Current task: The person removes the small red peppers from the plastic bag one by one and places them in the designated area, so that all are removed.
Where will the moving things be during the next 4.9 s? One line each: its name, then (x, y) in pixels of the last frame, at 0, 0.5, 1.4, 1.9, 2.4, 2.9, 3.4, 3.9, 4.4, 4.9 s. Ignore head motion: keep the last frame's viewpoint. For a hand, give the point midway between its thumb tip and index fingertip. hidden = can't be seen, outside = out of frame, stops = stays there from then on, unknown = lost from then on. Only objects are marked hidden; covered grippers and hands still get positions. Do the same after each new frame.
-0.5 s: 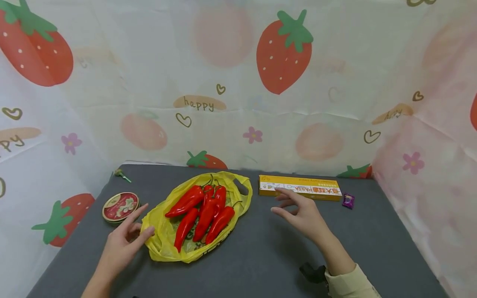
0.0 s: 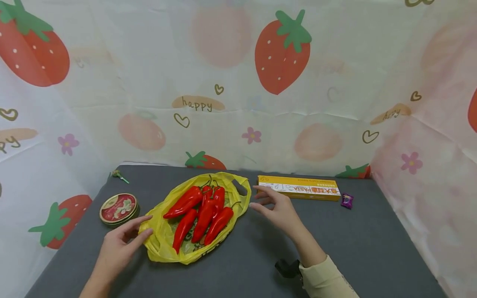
small red pepper: (219, 224) (219, 224) (217, 228) (221, 216) (265, 212) (311, 219) (346, 234) (349, 242) (348, 237) (348, 237)
left hand: (156, 217) (159, 207) (160, 212) stops
right hand: (248, 194) (228, 196) (217, 207) (221, 196) (262, 186) (303, 195) (329, 207) (330, 216) (322, 205) (299, 200)

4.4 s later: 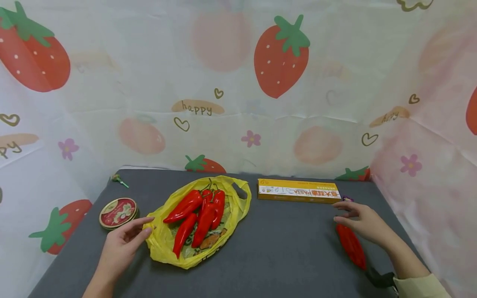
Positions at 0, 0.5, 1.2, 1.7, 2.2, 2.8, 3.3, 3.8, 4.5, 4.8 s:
small red pepper: (204, 224) (204, 224) (204, 224) (204, 224) (204, 224) (204, 227) (204, 221) (244, 227) (291, 240) (312, 244)
right hand: (322, 208) (300, 203) (255, 204) (221, 204) (203, 210) (207, 215) (207, 207) (223, 205) (265, 213) (285, 215)

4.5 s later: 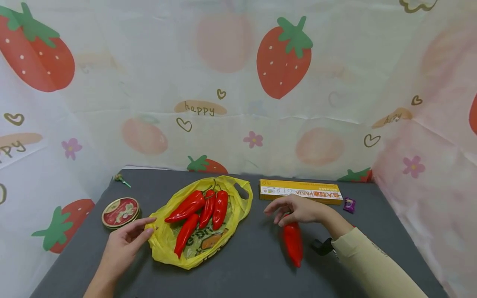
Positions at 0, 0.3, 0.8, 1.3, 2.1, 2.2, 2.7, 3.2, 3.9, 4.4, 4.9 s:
small red pepper: (292, 241) (314, 245) (333, 246) (337, 241) (346, 246) (345, 247) (348, 247) (351, 248) (348, 236) stops
right hand: (267, 213) (286, 216) (302, 220) (309, 220) (319, 225) (319, 225) (317, 225) (318, 225) (274, 207) (243, 206) (214, 215)

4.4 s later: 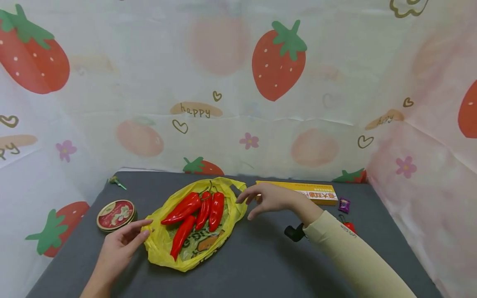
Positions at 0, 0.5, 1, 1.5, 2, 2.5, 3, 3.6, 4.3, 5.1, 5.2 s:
small red pepper: (182, 235) (182, 235) (182, 235) (182, 237) (184, 238) (187, 232) (201, 223) (239, 229) (276, 224) (314, 226) (315, 233)
right hand: (239, 207) (211, 217) (190, 220) (184, 229) (188, 227) (192, 223) (206, 213) (238, 221) (276, 215) (309, 204) (309, 207)

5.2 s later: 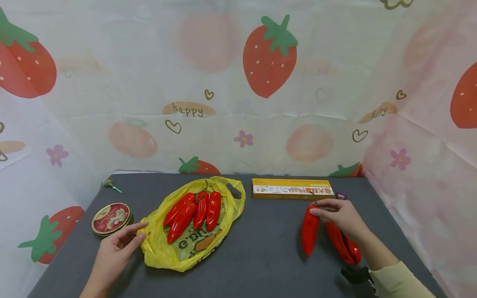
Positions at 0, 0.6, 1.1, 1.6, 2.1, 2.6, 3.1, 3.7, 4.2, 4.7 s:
small red pepper: (310, 229) (320, 243) (324, 245) (321, 245) stops
right hand: (305, 203) (307, 214) (307, 217) (299, 206) (267, 194) (235, 188) (216, 184) (209, 194) (209, 199) (207, 189)

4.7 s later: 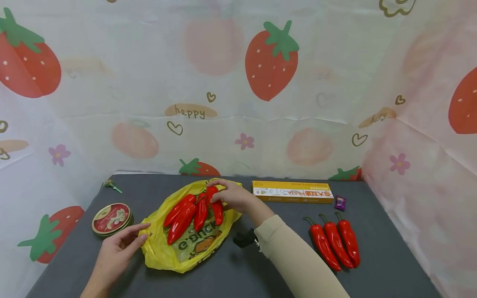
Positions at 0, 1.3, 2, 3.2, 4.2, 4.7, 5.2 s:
small red pepper: (215, 206) (267, 221) (301, 239) (309, 248) (309, 245) stops
right hand: (208, 191) (259, 201) (288, 217) (289, 214) (233, 191) (207, 188) (198, 191)

